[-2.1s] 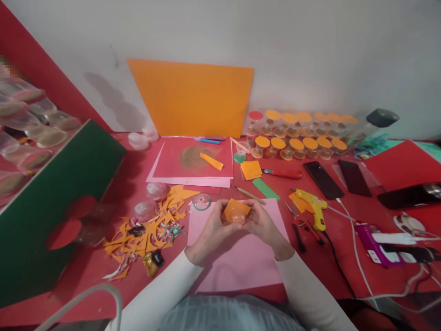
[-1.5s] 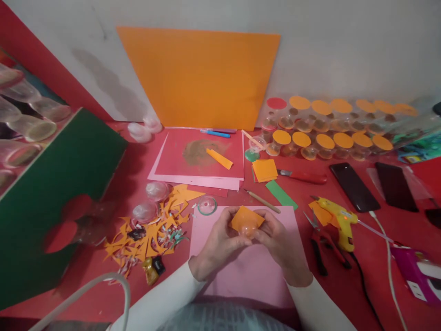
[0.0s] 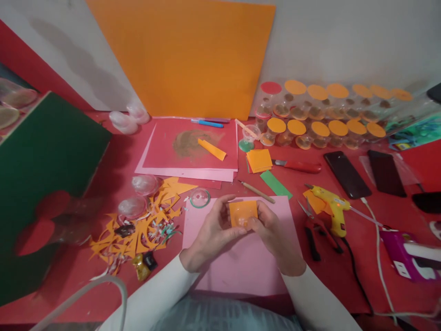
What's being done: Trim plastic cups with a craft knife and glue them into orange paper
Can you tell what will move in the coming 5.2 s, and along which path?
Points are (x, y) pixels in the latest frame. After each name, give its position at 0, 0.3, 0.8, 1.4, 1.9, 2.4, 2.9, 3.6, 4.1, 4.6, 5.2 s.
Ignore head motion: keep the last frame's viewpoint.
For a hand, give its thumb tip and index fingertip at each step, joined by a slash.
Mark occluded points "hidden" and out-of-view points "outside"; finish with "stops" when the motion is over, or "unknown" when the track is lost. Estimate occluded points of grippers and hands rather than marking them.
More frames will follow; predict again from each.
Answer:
clear plastic cup with green-white rim: (199, 197) (199, 197) (199, 197) (199, 197) (201, 197) (236, 214) (234, 217) (229, 223) (214, 235) (217, 239) (213, 233)
slim craft knife with wooden handle: (257, 191) (257, 191) (257, 191) (257, 191) (257, 191) (257, 191) (257, 191) (257, 191) (257, 191) (253, 189) (270, 204)
left hand: (250, 230)/(236, 199) (242, 227)/(238, 204) (224, 230)/(235, 211) (192, 240)/(204, 228) (198, 199)/(204, 192) (236, 218)/(238, 205) (235, 227)/(233, 199) (241, 234)/(233, 212) (215, 237)/(215, 230) (225, 241)/(222, 218) (223, 237)/(221, 235)
right hand: (246, 218)/(249, 218) (298, 197)/(290, 197) (271, 200)/(270, 194) (264, 212)/(262, 206) (248, 217)/(242, 217) (245, 215)/(246, 222) (242, 224)/(251, 233) (240, 234)/(235, 238) (234, 234)/(228, 231) (257, 196)/(252, 188) (270, 211)/(267, 206)

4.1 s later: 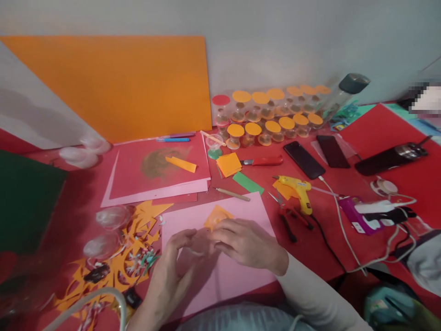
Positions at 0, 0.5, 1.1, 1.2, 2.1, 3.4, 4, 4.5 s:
slim craft knife with wooden handle: (233, 194) (228, 194) (241, 204) (234, 217) (214, 244) stops
left hand: (195, 253)/(194, 246) (208, 252)/(200, 231) (206, 250)/(201, 248) (203, 250)/(201, 248) (196, 241)/(190, 230) (195, 241)/(195, 236) stops
right hand: (213, 244)/(207, 242) (234, 200)/(228, 193) (242, 212)/(239, 208) (237, 224)/(234, 223) (223, 246)/(212, 242) stops

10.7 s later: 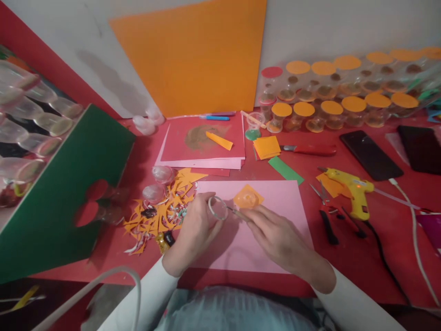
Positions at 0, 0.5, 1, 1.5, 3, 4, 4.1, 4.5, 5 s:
clear plastic cup with green-white rim: (218, 208) (233, 202) (237, 204) (235, 203) (222, 201) stops
slim craft knife with wooden handle: (241, 215) (269, 200) (251, 208) (265, 202) (243, 212) (237, 208) stops
left hand: (218, 213)/(216, 197) (234, 210)/(233, 188) (237, 211)/(236, 190) (239, 210)/(235, 191) (223, 203)/(222, 193) (224, 204)/(225, 200) stops
right hand: (252, 221)/(237, 215) (251, 203)/(254, 208) (252, 204)/(248, 212) (253, 200)/(254, 210) (253, 215)/(239, 210) (251, 216)/(238, 208) (251, 217)/(238, 209) (254, 219)/(237, 209) (252, 214)/(237, 209)

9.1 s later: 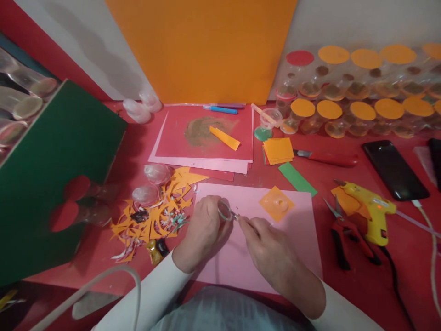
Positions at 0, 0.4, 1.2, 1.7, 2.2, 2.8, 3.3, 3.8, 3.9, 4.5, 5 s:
clear plastic cup with green-white rim: (225, 211) (225, 210) (225, 210) (225, 211) (224, 211) (225, 211) (225, 211) (224, 211) (224, 210) (229, 212) (238, 213)
slim craft knife with wooden handle: (239, 219) (241, 220) (240, 218) (240, 219) (239, 219) (243, 221) (239, 218) (238, 218) (240, 218) (266, 219) (265, 228)
left hand: (226, 214)/(228, 209) (226, 213)/(227, 210) (226, 214)/(226, 208) (227, 213)/(227, 205) (225, 213)/(227, 208) (226, 213)/(227, 201) (225, 213)/(228, 205) (226, 214)/(227, 204) (226, 214)/(225, 201) (231, 222)/(226, 198) (242, 224)/(240, 198)
right hand: (255, 232)/(238, 218) (256, 230)/(240, 224) (255, 228)/(241, 220) (253, 228)/(240, 222) (251, 229)/(238, 222) (253, 226)/(239, 221) (250, 229)/(237, 220) (253, 231)/(239, 222) (253, 228)/(241, 224) (253, 222)/(259, 229) (257, 222)/(253, 230)

